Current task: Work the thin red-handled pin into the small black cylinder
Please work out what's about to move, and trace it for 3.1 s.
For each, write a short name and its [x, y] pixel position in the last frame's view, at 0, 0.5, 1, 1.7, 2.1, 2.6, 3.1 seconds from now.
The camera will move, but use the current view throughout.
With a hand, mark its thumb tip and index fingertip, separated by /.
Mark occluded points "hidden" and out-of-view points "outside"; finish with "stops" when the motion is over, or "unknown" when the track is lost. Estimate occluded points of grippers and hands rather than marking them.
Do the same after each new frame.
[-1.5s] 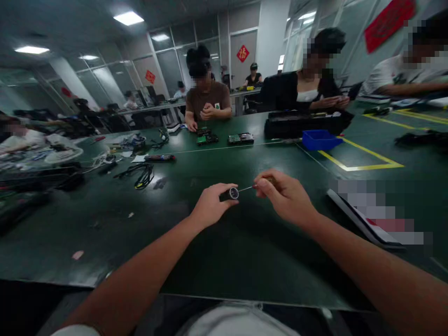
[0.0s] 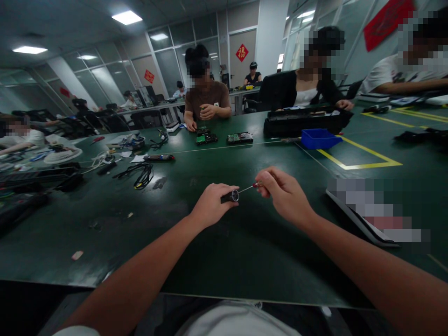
small black cylinder with silver rim: [230, 197] [230, 194] [231, 196] [222, 184] [240, 199] [228, 191] [139, 181]
thin red-handled pin: [253, 186] [257, 182] [255, 182] [261, 178] stops
small round metal insert: [235, 196] [234, 193] [236, 195] [246, 203] hidden hidden hidden
left hand: [237, 204]/[240, 189] [235, 200]/[239, 185] [237, 203]/[240, 188] [228, 187]/[228, 176] [250, 203]/[248, 196] [238, 194]/[238, 192] [144, 174]/[146, 174]
right hand: [261, 174]/[256, 183] [267, 166]/[265, 173] [262, 171]/[257, 177] [268, 168]/[265, 173] stops

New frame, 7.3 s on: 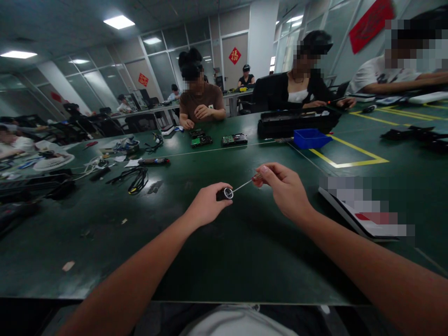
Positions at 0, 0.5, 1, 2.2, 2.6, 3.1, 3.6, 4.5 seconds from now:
left hand: [230, 202]/[233, 190] [230, 202]/[232, 188] [231, 204]/[234, 189] [229, 199]/[231, 184] [231, 203]/[233, 188] [232, 205]/[235, 190] [226, 195]/[227, 183] [228, 196]/[225, 194]
right hand: [261, 168]/[255, 172] [253, 172]/[251, 176] [252, 176]/[248, 185] [260, 167]/[255, 174] [257, 170]/[253, 177] [252, 174]/[250, 180] [258, 170]/[256, 176] [259, 170]/[256, 175]

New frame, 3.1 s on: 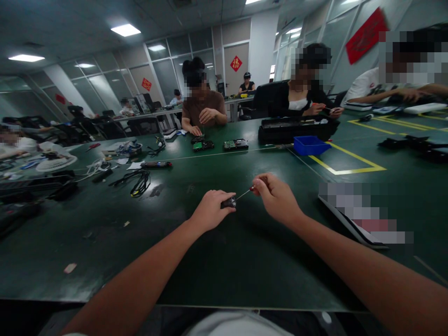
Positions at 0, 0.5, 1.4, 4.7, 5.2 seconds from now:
small black cylinder with silver rim: [229, 203] [223, 195] [220, 196] hidden [21, 228]
left hand: [234, 209]/[237, 195] [228, 199]/[229, 187] [230, 200]/[226, 198] unknown

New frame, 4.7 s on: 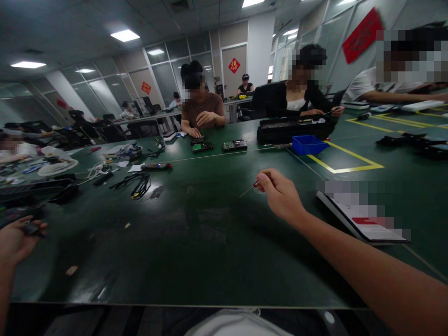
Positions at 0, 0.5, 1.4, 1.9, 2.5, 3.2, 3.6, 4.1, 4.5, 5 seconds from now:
small black cylinder with silver rim: hidden [24, 231] [144, 191] [227, 201] [225, 198] [225, 198] [227, 199] [227, 200] [224, 199] [225, 194]

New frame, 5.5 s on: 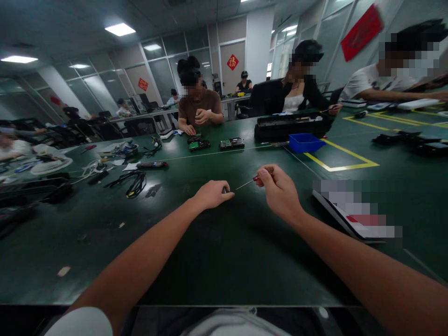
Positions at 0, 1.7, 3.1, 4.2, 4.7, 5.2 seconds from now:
small black cylinder with silver rim: [225, 189] [16, 236] [19, 236] [28, 230] [28, 228] [52, 210]
left hand: [234, 194]/[228, 193] [24, 226]/[19, 227] [27, 229]/[25, 225] [38, 225]/[37, 219] [41, 219]/[33, 215] [73, 214]/[66, 209]

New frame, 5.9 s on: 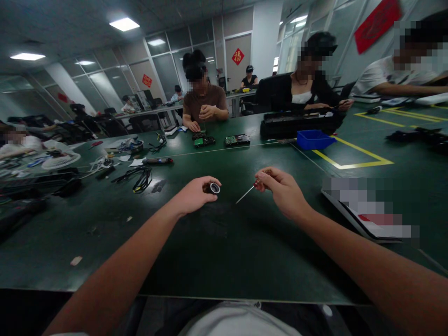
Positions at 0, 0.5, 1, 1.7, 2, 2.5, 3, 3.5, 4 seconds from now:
small black cylinder with silver rim: [212, 188] [227, 193] stops
small round metal insert: [216, 189] [231, 193] stops
left hand: [217, 198]/[222, 186] [232, 201]/[234, 190] stops
right hand: [257, 173]/[254, 179] [256, 173]/[253, 177] [251, 177]/[261, 189] [250, 185]/[247, 184] [253, 177]/[249, 187] [254, 175]/[250, 181] [261, 168]/[256, 175] [258, 170]/[255, 176] [254, 173]/[255, 183]

